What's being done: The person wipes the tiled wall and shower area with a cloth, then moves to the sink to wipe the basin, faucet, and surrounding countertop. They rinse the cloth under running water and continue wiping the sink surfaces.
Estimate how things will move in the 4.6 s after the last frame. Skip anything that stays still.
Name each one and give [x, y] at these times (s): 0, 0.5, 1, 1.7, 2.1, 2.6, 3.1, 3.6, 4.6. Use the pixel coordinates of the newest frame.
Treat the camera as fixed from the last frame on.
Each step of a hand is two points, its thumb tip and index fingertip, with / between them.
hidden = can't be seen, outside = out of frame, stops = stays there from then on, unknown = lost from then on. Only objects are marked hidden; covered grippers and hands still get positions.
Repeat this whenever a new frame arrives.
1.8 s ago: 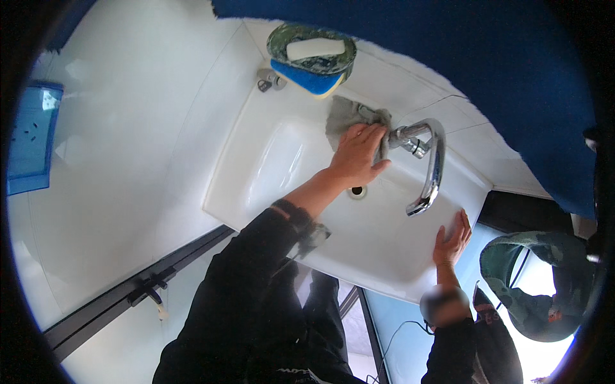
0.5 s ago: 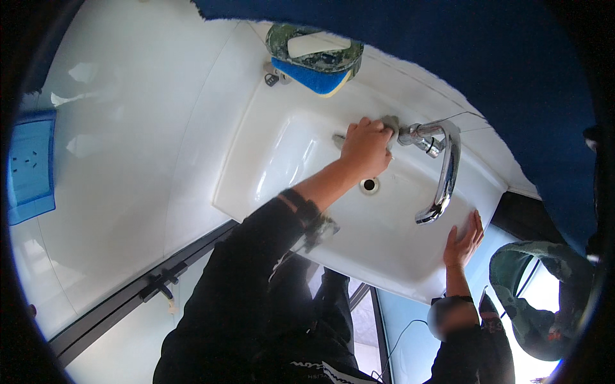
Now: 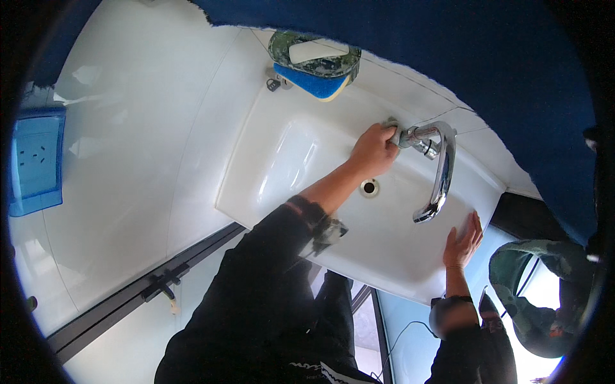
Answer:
grey-green cleaning cloth: [392, 132] [431, 120] [395, 118] [429, 136] [415, 165] [343, 209] [338, 209] [381, 199] [373, 209]
left hand: [394, 142]/[400, 125] [441, 144]/[455, 125] [426, 145]/[417, 123] [453, 192]/[460, 184] [412, 241]/[424, 233] [316, 219]/[322, 210] [323, 199]/[324, 199] [354, 179]/[359, 179] [361, 207]/[364, 188]
right hand: [455, 230]/[473, 213] [456, 230]/[474, 214] [455, 232]/[473, 214] [454, 230]/[472, 213] [452, 229]/[470, 212] [450, 228]/[467, 212] [422, 139]/[421, 135] [424, 131]/[417, 136] [416, 136]/[414, 139]

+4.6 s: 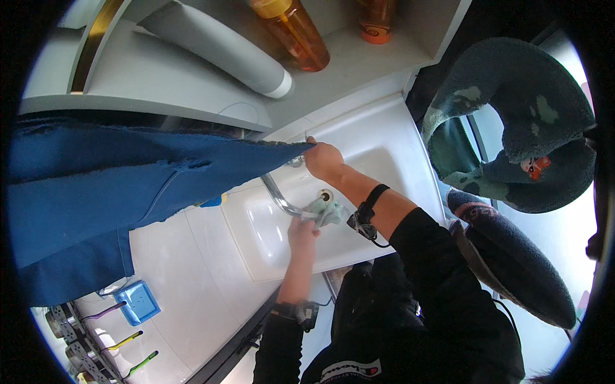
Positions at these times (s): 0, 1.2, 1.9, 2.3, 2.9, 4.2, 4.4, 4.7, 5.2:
grey-green cleaning cloth: [325, 213] hidden [313, 216] [315, 212] [304, 205] [305, 222] [313, 219] [323, 204] [326, 210]
left hand: [312, 220]/[308, 207] [303, 202]/[314, 200] [297, 205]/[309, 203] [299, 204]/[308, 196] [293, 211]/[296, 195] [291, 209]/[307, 204] [291, 204]/[303, 198] [295, 200]/[319, 197] [302, 200]/[316, 198]
right hand: [303, 149]/[311, 147] [297, 221]/[300, 211] [310, 202]/[315, 201] [338, 190]/[344, 194] [319, 179]/[311, 185] [331, 196]/[331, 202] [346, 195]/[350, 198] [315, 203]/[316, 200] [321, 198]/[316, 196]

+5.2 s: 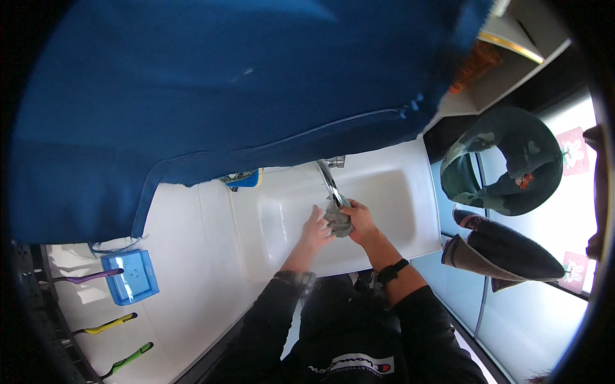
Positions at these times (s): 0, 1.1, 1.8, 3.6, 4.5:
grey-green cleaning cloth: [337, 218] [338, 212] [344, 219] [333, 222] [328, 228]
left hand: [314, 206]/[323, 208] [321, 205]/[325, 207] [340, 214]/[341, 217] [324, 210]/[332, 212] [322, 214]/[333, 213]
right hand: [340, 204]/[334, 202] [347, 198]/[342, 195] [349, 197]/[356, 199] [345, 195]/[349, 204] [340, 201]/[344, 207]

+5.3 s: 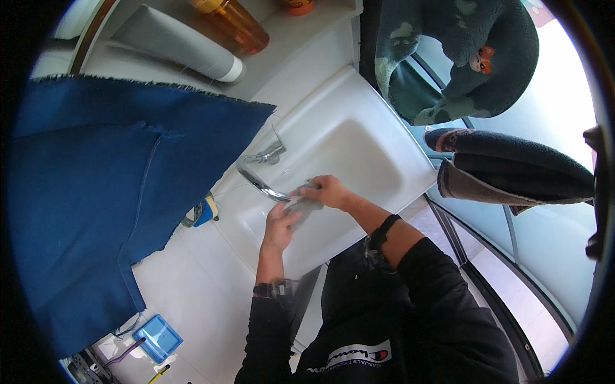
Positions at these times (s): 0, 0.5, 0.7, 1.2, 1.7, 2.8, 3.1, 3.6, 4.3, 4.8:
grey-green cleaning cloth: [304, 204] [311, 196] [308, 208] [337, 203] [334, 199] [315, 208] [310, 206] [312, 197] [312, 227] [311, 220]
left hand: [300, 212]/[296, 194] [288, 203]/[291, 195] [288, 196]/[298, 195] [299, 203]/[309, 198] [302, 203]/[310, 199] [297, 199]/[302, 193] [302, 205]/[305, 191] [293, 193]/[298, 189] [298, 206]/[309, 197] [293, 208]/[304, 200]
right hand: [301, 193]/[306, 192] [313, 179]/[315, 180] [302, 193]/[310, 195] [302, 211]/[310, 214] [308, 209]/[314, 214] [329, 177]/[335, 186] [319, 182]/[316, 181] [319, 173]/[320, 183] [300, 194]/[301, 198] [295, 213]/[299, 214]

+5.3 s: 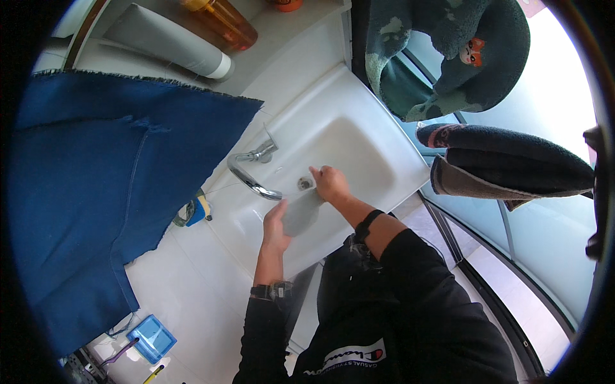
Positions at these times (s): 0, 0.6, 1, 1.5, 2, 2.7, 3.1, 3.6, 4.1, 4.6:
grey-green cleaning cloth: [302, 212] [297, 200] [301, 190] [308, 191] [295, 204] [303, 225] [305, 221] [297, 228] [307, 218] [307, 209]
left hand: [284, 200]/[290, 201] [285, 197]/[283, 191] [289, 203]/[281, 195] [292, 207]/[294, 198] [282, 196]/[288, 194] [290, 205]/[299, 200] [278, 212]/[293, 209] [283, 212]/[294, 207] [284, 216]/[294, 209] [286, 202]/[291, 204]
right hand: [309, 167]/[321, 179] [314, 199]/[309, 190] [305, 177]/[308, 174] [313, 176]/[313, 175] [289, 189]/[291, 185] [294, 199]/[299, 203] [271, 231]/[282, 229] [288, 209]/[294, 209] [280, 224]/[286, 223] [312, 173]/[320, 185]

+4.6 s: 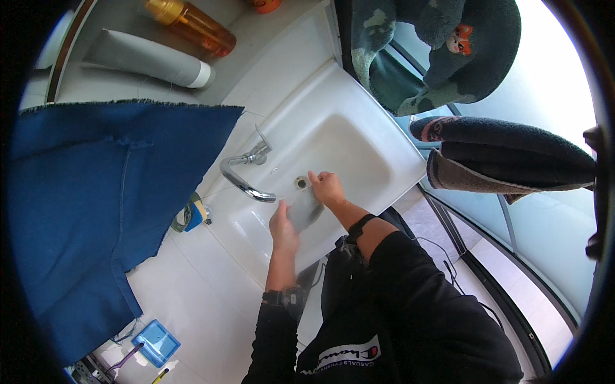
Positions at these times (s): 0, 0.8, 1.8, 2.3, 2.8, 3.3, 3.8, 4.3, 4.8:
grey-green cleaning cloth: [305, 208] [296, 195] [302, 219] [305, 218] [309, 217] [309, 216] [309, 214] [309, 212] [304, 196]
left hand: [282, 202]/[288, 204] [290, 199]/[284, 188] [286, 198]/[298, 193] [286, 207]/[296, 203] [296, 200]/[306, 196] [291, 201]/[304, 199] [286, 197]/[295, 194] [294, 199]/[305, 191] [293, 205]/[302, 198]
right hand: [308, 171]/[317, 184] [304, 173]/[297, 182] [293, 194]/[298, 197] [279, 220]/[285, 218] [303, 185]/[308, 193] [288, 193]/[296, 201] [285, 200]/[295, 203] [304, 178]/[311, 187] [287, 196]/[295, 200]

